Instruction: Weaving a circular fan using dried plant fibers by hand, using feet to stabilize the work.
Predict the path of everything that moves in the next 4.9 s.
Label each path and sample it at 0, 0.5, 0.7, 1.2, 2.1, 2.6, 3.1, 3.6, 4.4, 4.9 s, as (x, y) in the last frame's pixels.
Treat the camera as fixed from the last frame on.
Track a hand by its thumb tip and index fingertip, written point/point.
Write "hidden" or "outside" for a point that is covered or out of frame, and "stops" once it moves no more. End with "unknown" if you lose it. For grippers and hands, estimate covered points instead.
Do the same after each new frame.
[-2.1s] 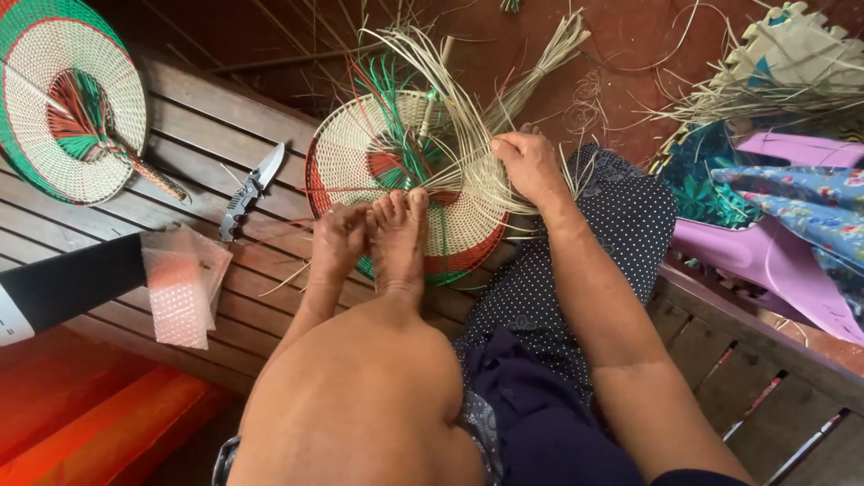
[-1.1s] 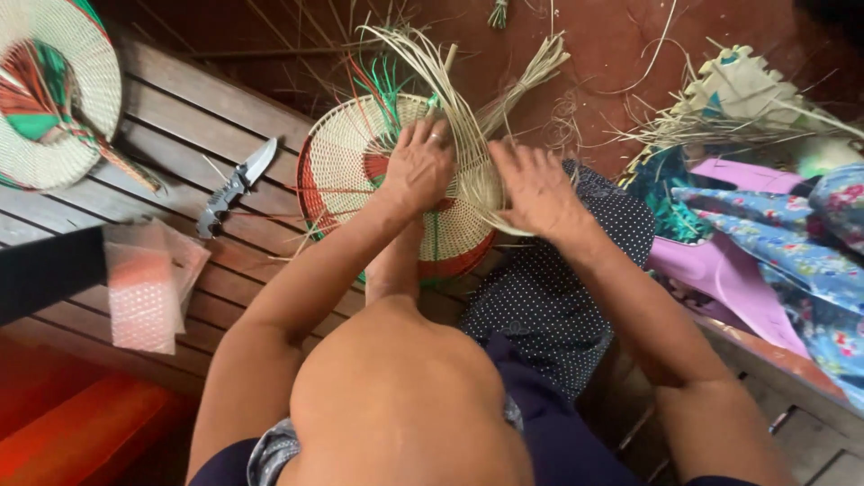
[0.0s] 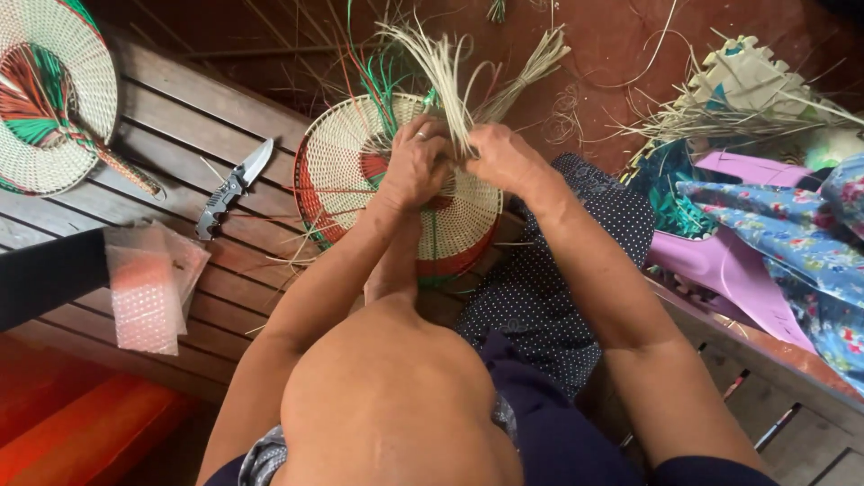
bunch of pale dried fiber strands: (445, 88) (443, 97) (454, 89) (447, 95) (451, 99) (443, 102) (439, 105) (450, 96) stops
right hand: (460, 175)/(474, 168) (456, 181)/(463, 172) (455, 162)/(466, 159) (464, 167)/(476, 162) (472, 174)/(479, 163) (468, 161)/(479, 158) (472, 175)/(471, 165) (467, 148)/(480, 152) (476, 172)/(481, 162) (471, 157)/(485, 152)

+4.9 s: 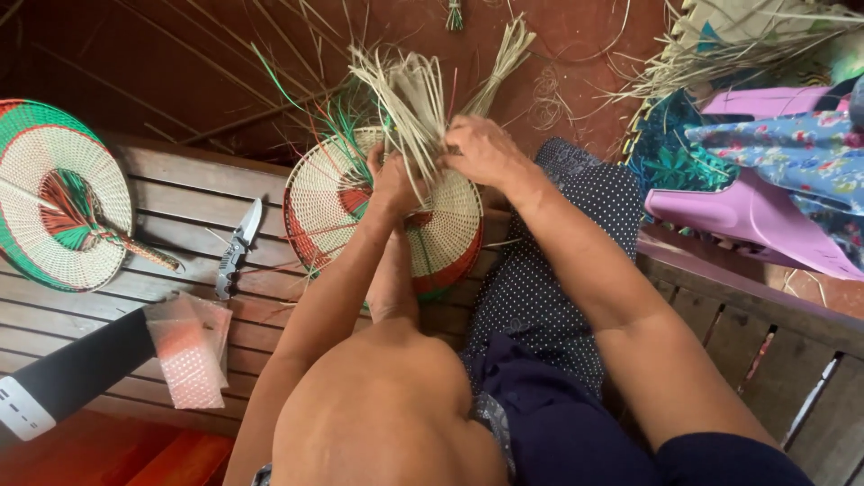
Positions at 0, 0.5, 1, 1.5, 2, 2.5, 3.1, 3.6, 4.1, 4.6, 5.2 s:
left hand: (441, 171)/(429, 167) (436, 170)/(423, 172) (439, 168)/(421, 178) (431, 176)/(420, 180) (438, 169)/(421, 179) (427, 178)/(420, 182) (427, 166)/(421, 173) (439, 158)/(421, 177) (429, 174)/(420, 181) (435, 164)/(426, 173) (430, 168)/(417, 179)
right hand: (442, 166)/(455, 158) (446, 166)/(457, 162) (454, 182)/(446, 174) (442, 164)/(451, 160) (445, 183)/(443, 174) (448, 179)/(438, 164) (446, 181)/(453, 169) (443, 183)/(444, 172) (437, 153)/(438, 147) (448, 177)/(449, 171) (445, 161)/(449, 157)

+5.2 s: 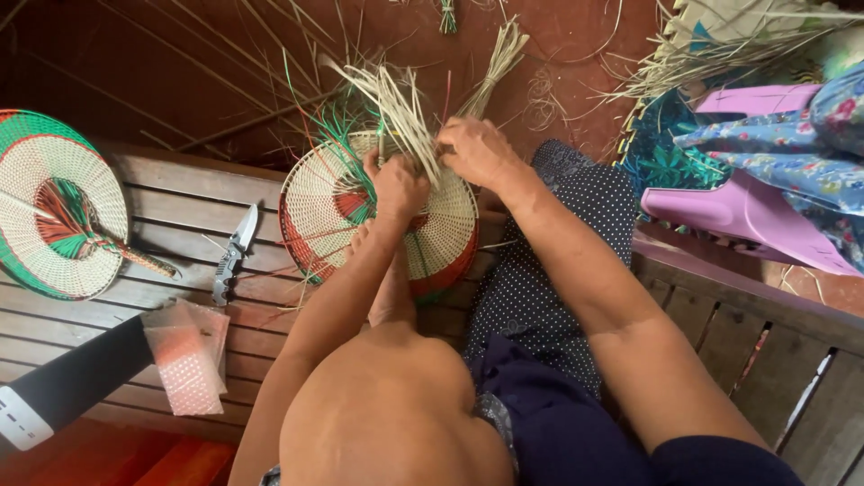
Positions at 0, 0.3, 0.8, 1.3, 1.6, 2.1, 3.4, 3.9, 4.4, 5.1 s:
bunch of pale dried fiber strands: (405, 119) (413, 120) (408, 118) (409, 116) (403, 120) (405, 120) (417, 63) (418, 146) (408, 148) (435, 147)
left hand: (427, 170)/(415, 181) (433, 168)/(419, 174) (430, 165)/(419, 180) (441, 160)/(429, 169) (427, 173)/(418, 176) (430, 166)/(424, 175) (415, 127)/(395, 138) (306, 45)/(310, 41) (373, 185)/(382, 184) (419, 203)/(419, 202)
right hand: (442, 162)/(446, 158) (449, 171)/(446, 168) (445, 157)/(452, 158) (447, 167)/(445, 166) (430, 144)/(434, 150) (450, 160)/(441, 162) (444, 122)/(432, 130) (487, 182)/(513, 131) (442, 164)/(441, 159) (459, 204)/(456, 190)

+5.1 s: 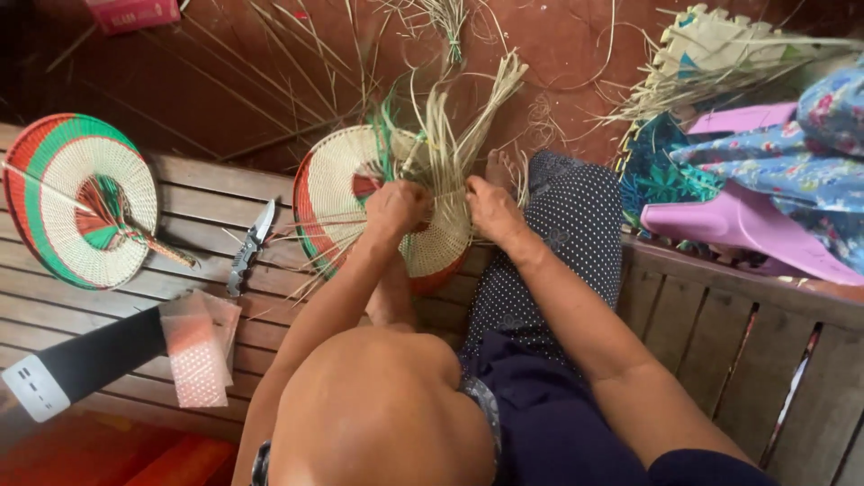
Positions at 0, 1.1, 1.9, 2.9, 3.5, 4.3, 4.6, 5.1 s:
unfinished round woven fan: (385, 211) (394, 216) (396, 213) (394, 215) (396, 212) (398, 215) (412, 205) (397, 215)
bunch of pale dried fiber strands: (443, 151) (438, 152) (445, 158) (447, 178) (453, 182) (454, 183) (463, 177) (455, 190)
left hand: (428, 202)/(428, 202) (403, 192)/(415, 181) (478, 267)/(486, 250) (462, 173)/(459, 179) (485, 157)/(451, 183) (460, 176)/(448, 182) (531, 162)/(533, 171) (487, 161)/(458, 182)
right hand: (464, 202)/(462, 191) (467, 198)/(459, 184) (512, 110)/(509, 131) (476, 174)/(476, 174) (475, 175)/(470, 180) (467, 181)/(463, 181) (471, 176)/(467, 165) (474, 160)/(467, 179)

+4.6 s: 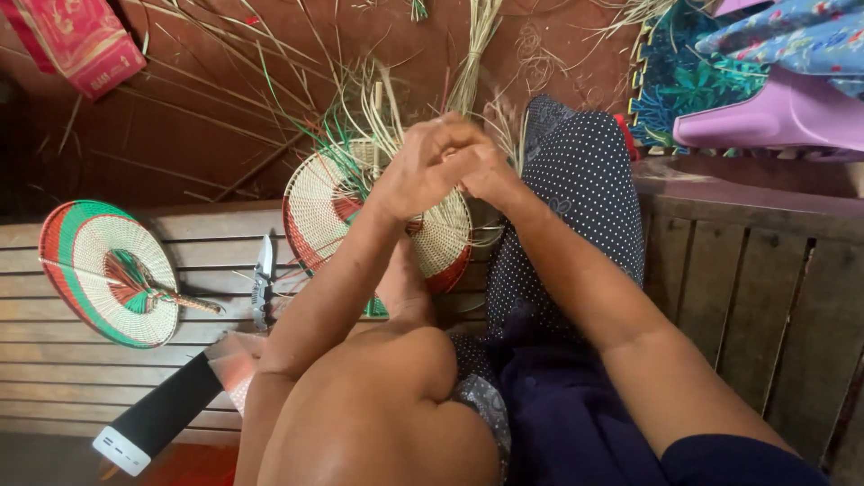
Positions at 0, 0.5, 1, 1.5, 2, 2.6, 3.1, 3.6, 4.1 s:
left hand: (489, 151)/(497, 157) (457, 146)/(437, 171) (442, 165)/(420, 177) (460, 148)/(440, 164) (444, 153)/(420, 153) (468, 137)/(498, 122) (445, 146)/(429, 150) (480, 155)/(492, 159) (447, 140)/(423, 168)
right hand: (444, 165)/(439, 153) (446, 144)/(445, 166) (443, 170)/(439, 166) (443, 156)/(445, 166) (441, 167)/(438, 164) (442, 165)/(443, 167) (434, 166)/(434, 163) (446, 158)/(436, 161) (441, 158)/(435, 160)

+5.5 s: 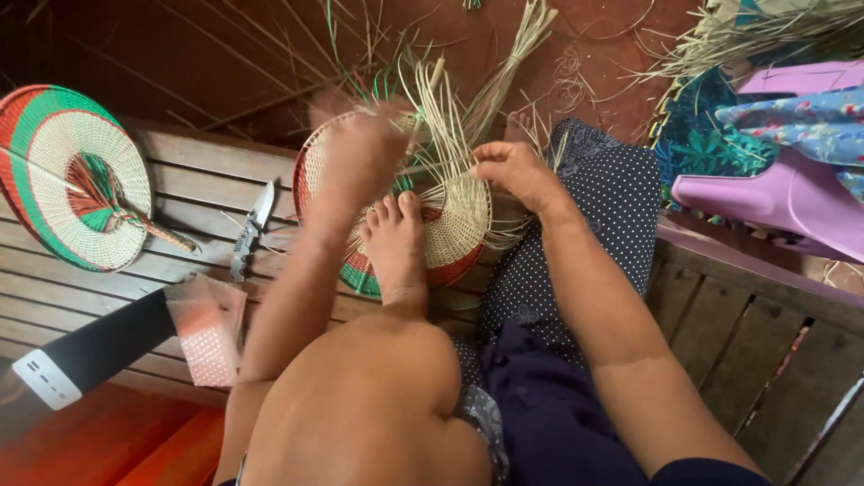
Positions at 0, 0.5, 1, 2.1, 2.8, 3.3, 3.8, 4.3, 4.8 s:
bunch of pale dried fiber strands: (448, 135) (444, 129) (443, 126) (440, 125) stops
left hand: (422, 132)/(401, 121) (455, 187)/(448, 183) (437, 182)/(439, 182) (431, 180)/(438, 180) (428, 183)/(440, 184) (429, 136)/(425, 146) (412, 171)/(424, 174) (397, 186)/(427, 171) (413, 180)/(417, 175)
right hand: (473, 177)/(472, 161) (467, 168)/(466, 168) (467, 170)/(467, 140) (462, 172)/(465, 130) (434, 173)/(452, 142) (428, 170)/(444, 136) (443, 175)/(446, 139) (431, 176)/(441, 153) (447, 178)/(445, 150)

